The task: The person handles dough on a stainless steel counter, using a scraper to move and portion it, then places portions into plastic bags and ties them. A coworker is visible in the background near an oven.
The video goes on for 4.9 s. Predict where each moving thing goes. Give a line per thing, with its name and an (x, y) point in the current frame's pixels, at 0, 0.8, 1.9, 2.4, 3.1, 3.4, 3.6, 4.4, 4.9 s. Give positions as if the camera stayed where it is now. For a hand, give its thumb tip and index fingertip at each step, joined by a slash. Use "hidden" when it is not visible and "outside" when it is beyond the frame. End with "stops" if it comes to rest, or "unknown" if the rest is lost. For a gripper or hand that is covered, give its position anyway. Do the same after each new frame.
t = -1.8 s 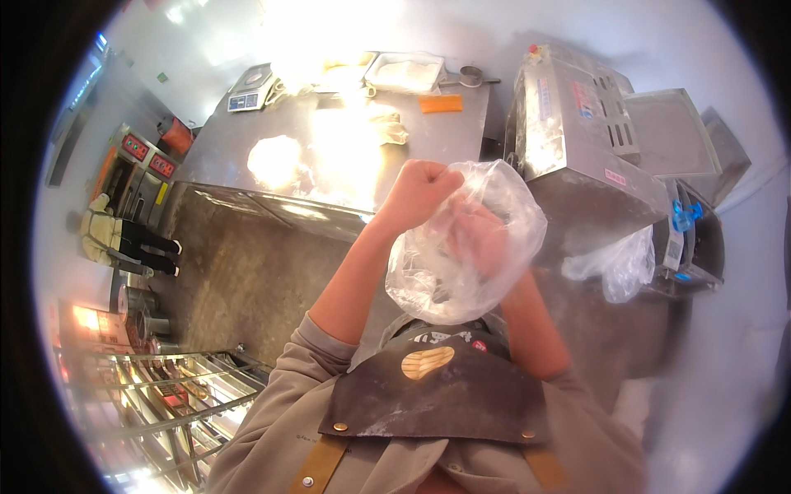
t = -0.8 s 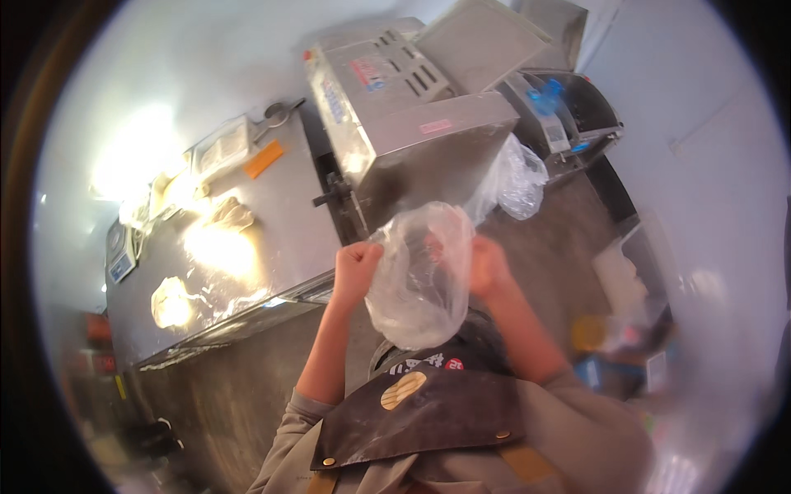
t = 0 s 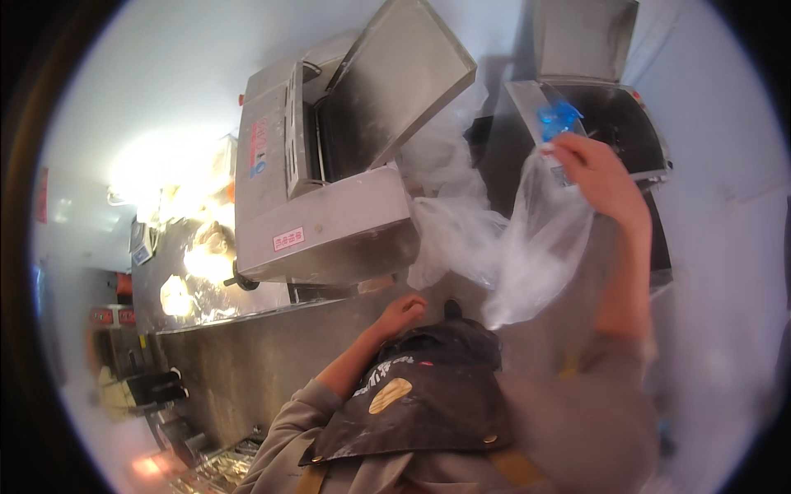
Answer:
clear plastic bag: (539, 241) (468, 228) (495, 246) (495, 246) hidden hidden hidden hidden hidden
large lump of dough: (213, 243) (213, 243) (213, 243) (213, 243) (209, 246) (167, 265) (142, 239) (216, 248) (223, 247)
left hand: (423, 308)/(426, 309) (358, 383)/(359, 383) (315, 400)/(320, 401) (294, 397)/(300, 398) (204, 334)/(207, 335) (191, 284)/(199, 287) (193, 275)/(200, 279) (207, 231)/(209, 234) (211, 224)/(213, 228)
right hand: (556, 151)/(552, 158) (420, 202)/(420, 202) (517, 281)/(528, 275) (263, 292)/(262, 286) (207, 253)/(211, 244) (162, 264)/(169, 259) (142, 242)/(136, 237) (210, 226)/(218, 217) (215, 211)/(221, 214)

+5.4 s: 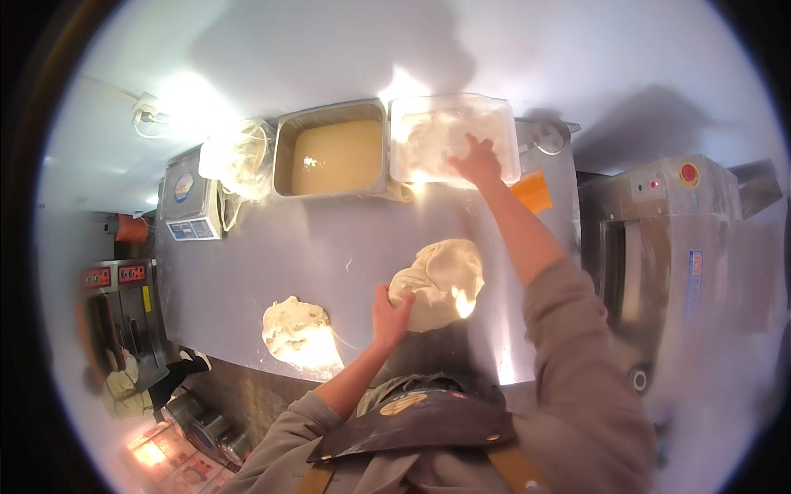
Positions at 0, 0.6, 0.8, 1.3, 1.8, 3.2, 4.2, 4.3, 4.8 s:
large lump of dough: (438, 284) (433, 283) (435, 294) (381, 339) (351, 339) (410, 287) (401, 312) (404, 312) (418, 296)
left hand: (411, 290)/(393, 286) (447, 274)/(430, 257) (442, 298)/(439, 275) (368, 354)/(359, 332) (311, 351)/(328, 334) (366, 244)/(350, 252) (360, 314)/(347, 311) (375, 297)/(357, 293) (375, 273)/(371, 279)
right hand: (461, 157)/(468, 147) (499, 162)/(492, 154) (543, 178)/(532, 175) (448, 254)/(447, 245) (471, 220)/(474, 213) (377, 241)/(395, 218) (402, 277)/(418, 251) (401, 273)/(415, 246) (399, 264)/(407, 239)

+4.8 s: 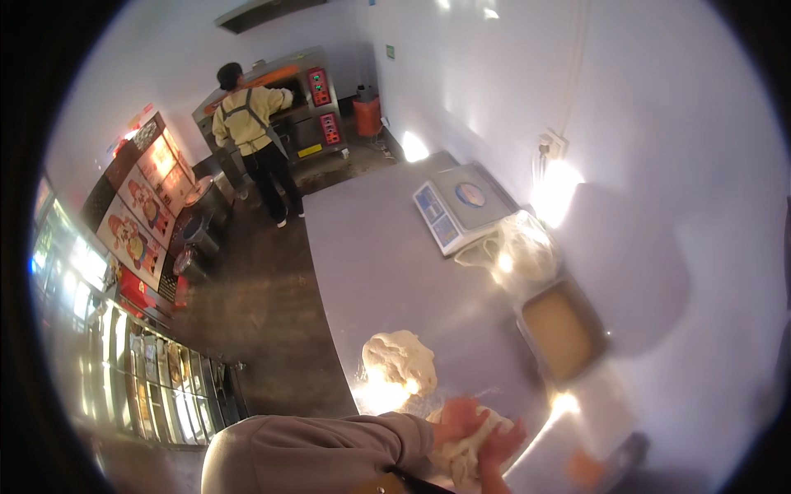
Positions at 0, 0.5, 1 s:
left hand: (487, 412)/(474, 409) (485, 408)/(476, 407) (446, 440)/(463, 414)

